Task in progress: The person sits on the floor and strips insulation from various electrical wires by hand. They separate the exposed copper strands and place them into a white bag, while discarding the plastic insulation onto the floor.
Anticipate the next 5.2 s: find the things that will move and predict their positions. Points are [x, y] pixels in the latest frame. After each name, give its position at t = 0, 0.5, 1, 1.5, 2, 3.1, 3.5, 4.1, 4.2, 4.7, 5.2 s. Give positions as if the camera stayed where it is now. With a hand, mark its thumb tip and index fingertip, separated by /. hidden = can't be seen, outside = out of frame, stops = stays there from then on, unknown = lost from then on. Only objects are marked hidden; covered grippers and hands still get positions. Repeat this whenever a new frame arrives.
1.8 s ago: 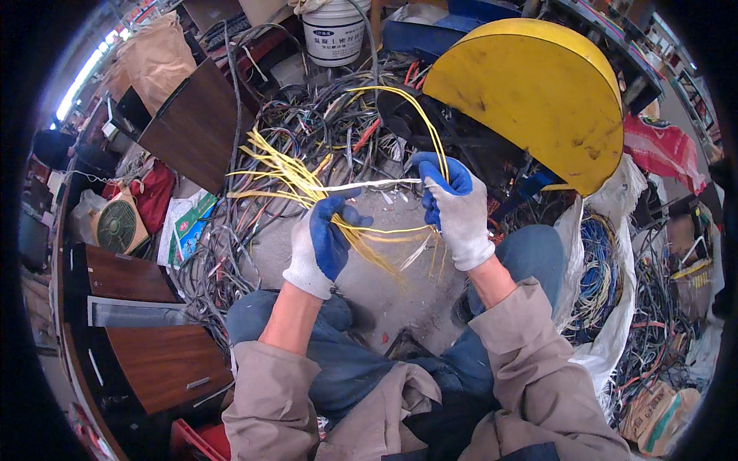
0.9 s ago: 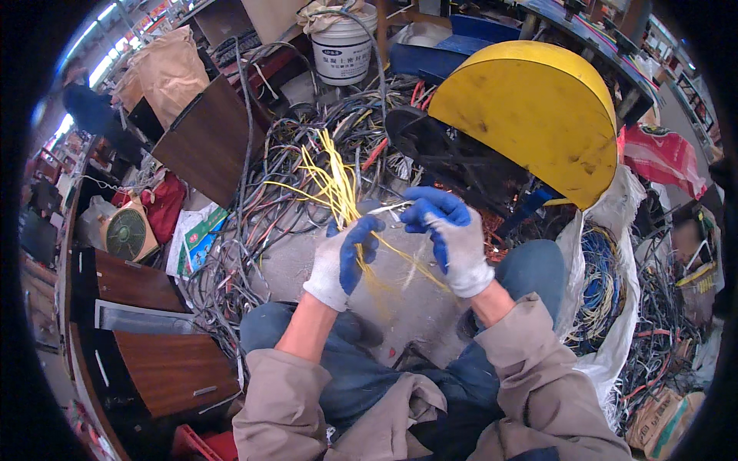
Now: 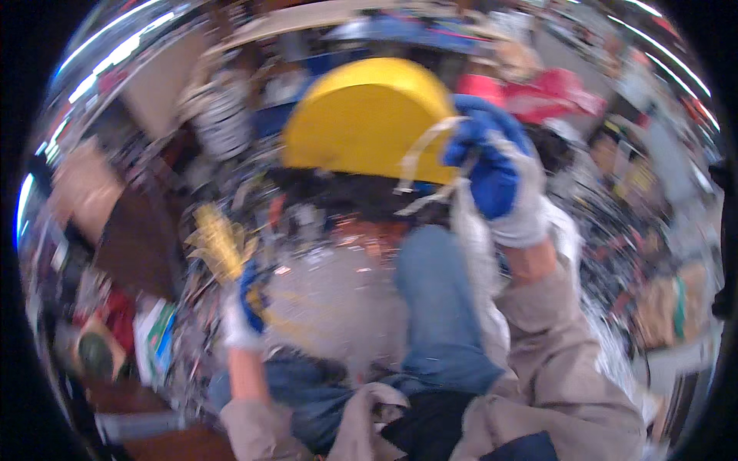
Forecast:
bundle of yellow wires: [231, 263] [230, 265] [319, 135] [518, 122] [573, 199] [531, 226] [542, 227] [515, 220] [504, 240] [498, 235] [498, 235]
left hand: [245, 273]/[254, 262] [230, 260]/[244, 246] [389, 157]/[418, 126] [606, 130]/[612, 106] [376, 165]/[386, 164] [493, 270]/[473, 242] [452, 254]/[444, 252] [459, 260]/[453, 258] [468, 246]/[460, 251] [464, 233]/[460, 235] [460, 231]/[453, 233]
right hand: [486, 120]/[458, 106] [654, 310]/[656, 310] [468, 277]/[500, 177] [553, 170]/[547, 145] [543, 210]/[543, 208] [505, 286]/[504, 265] [539, 261]/[545, 256] [490, 300]/[488, 287] [486, 303]/[481, 296] [478, 242]/[485, 239] [515, 141]/[513, 134]

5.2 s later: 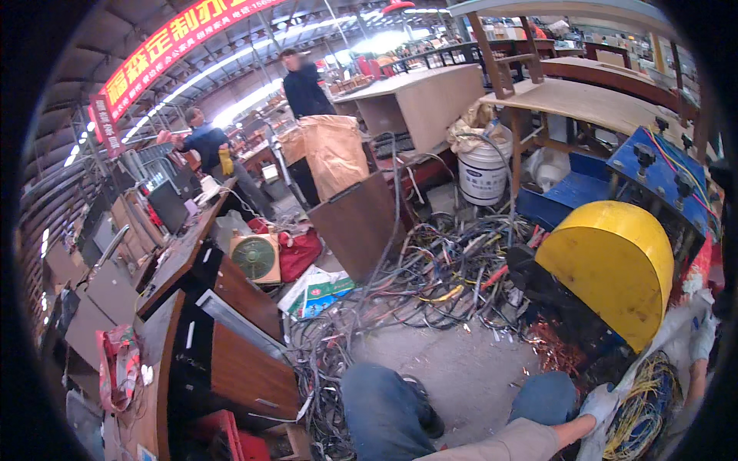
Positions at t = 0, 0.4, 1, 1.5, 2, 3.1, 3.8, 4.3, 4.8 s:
black sheathed cable: hidden hidden [395, 319] [398, 331] [404, 321] [423, 328] [434, 346] [452, 356] [442, 361]
left hand: [614, 390]/[608, 389] [610, 392]/[611, 385] [402, 321]/[399, 325] [420, 329]/[416, 321] [402, 319]/[407, 318] [385, 273]/[398, 275] [436, 356]/[449, 357] [424, 320]/[437, 298] [427, 327]/[428, 308]
right hand: [701, 319]/[703, 310] [635, 360]/[639, 338] [485, 392]/[493, 380] [504, 397]/[508, 377] [504, 389]/[509, 373] [468, 377]/[469, 367] [476, 312]/[465, 306] [458, 384]/[451, 366] [449, 389]/[439, 377]

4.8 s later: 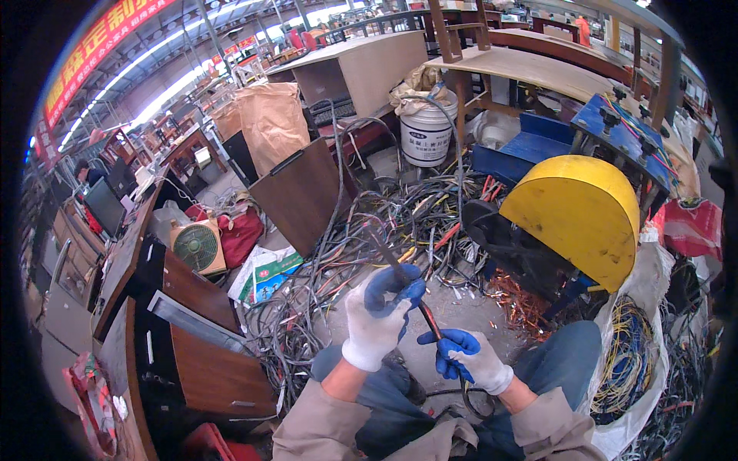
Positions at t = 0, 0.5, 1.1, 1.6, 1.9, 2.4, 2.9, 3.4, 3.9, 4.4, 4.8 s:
black sheathed cable: [431, 323] [395, 297] [374, 332] [382, 346] [419, 327] [440, 312] [460, 322] [447, 351] [445, 360] [444, 355] [433, 340]
left hand: [412, 289]/[409, 269] [299, 209]/[309, 200] [350, 279]/[354, 290] [295, 265]/[294, 282] [335, 286]/[332, 277] [432, 313]/[440, 310] [447, 337]/[448, 328] [441, 343]/[444, 347] [436, 350]/[446, 356] [435, 360]/[440, 350] [420, 332]/[424, 327]
right hand: [443, 350]/[427, 340] [440, 365]/[430, 361] [437, 339]/[426, 327] [435, 431]/[424, 417] [489, 377]/[481, 358] [543, 279]/[562, 257] [457, 322]/[469, 324] [456, 341]/[454, 337] [461, 343]/[455, 345] [443, 323]/[443, 336] [441, 352]/[452, 352]

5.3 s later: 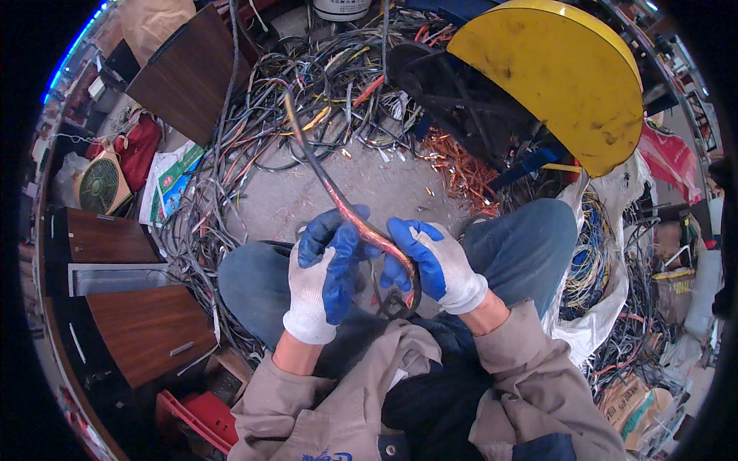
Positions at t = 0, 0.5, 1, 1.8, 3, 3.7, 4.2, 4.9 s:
black sheathed cable: [381, 242] [374, 289] [392, 286] [360, 259] [376, 209] [338, 160] [197, 204] [230, 114]
copper-braided cable core: hidden hidden hidden [386, 236] [435, 175] [434, 246] [454, 351] [309, 218]
left hand: [348, 228]/[355, 216] [369, 281]/[373, 250] [386, 292]/[392, 267] [363, 252]/[364, 237] [339, 149]/[355, 154] [293, 108]/[301, 114] [154, 167]/[162, 167] [134, 31]/[156, 20]
right hand: [396, 224]/[380, 252] [378, 283]/[386, 290] [398, 303]/[396, 308] [411, 247]/[401, 263] [446, 167]/[427, 204] [472, 194]/[443, 236] [540, 284]/[525, 306] [363, 204]/[386, 159]

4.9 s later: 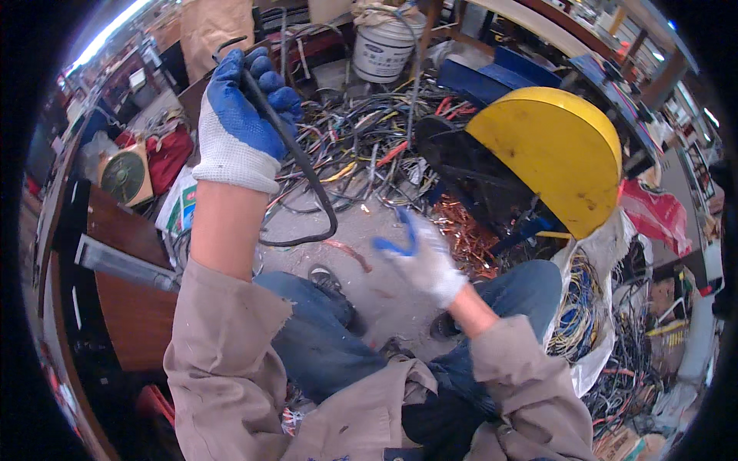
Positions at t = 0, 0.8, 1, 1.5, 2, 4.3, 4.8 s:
black sheathed cable: [300, 156] [307, 203] [276, 190] [308, 136] [283, 155] hidden hidden
copper-braided cable core: [348, 251] [374, 271] [393, 301] [371, 309] [390, 311] [474, 252] [423, 264]
left hand: [234, 52]/[255, 52] [276, 111]/[294, 125] [229, 117]/[246, 122] [252, 53]/[275, 59] [334, 179]/[343, 189] [500, 238]/[496, 237] [379, 154]/[413, 170]
right hand: [384, 251]/[406, 217] [390, 287]/[383, 280] [424, 331]/[416, 326] [372, 246]/[351, 251] [368, 232]/[352, 248] [455, 268]/[450, 263] [421, 285]/[417, 264]

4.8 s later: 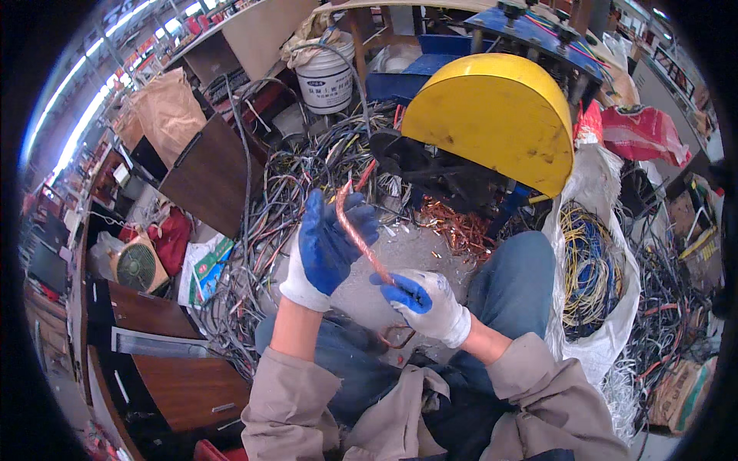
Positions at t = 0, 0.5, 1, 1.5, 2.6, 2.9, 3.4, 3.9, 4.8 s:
copper-braided cable core: [386, 279] [374, 271] [381, 281] [397, 274] [416, 257] [439, 247] [425, 254] [395, 220] [450, 190]
left hand: [314, 195]/[356, 195] [325, 223]/[353, 225] [375, 247]/[385, 244] [404, 270]/[414, 264] [415, 275]/[425, 267] [415, 281]/[425, 272] [397, 283]/[406, 269] [380, 250]/[388, 236] [388, 209]/[386, 192]
right hand: [391, 298]/[380, 280] [386, 291]/[381, 275] [407, 245]/[395, 233] [402, 186]/[388, 199] [436, 212]/[427, 217] [484, 170]/[472, 182] [592, 103]/[569, 109] [558, 160]/[535, 159] [433, 219]/[427, 224]

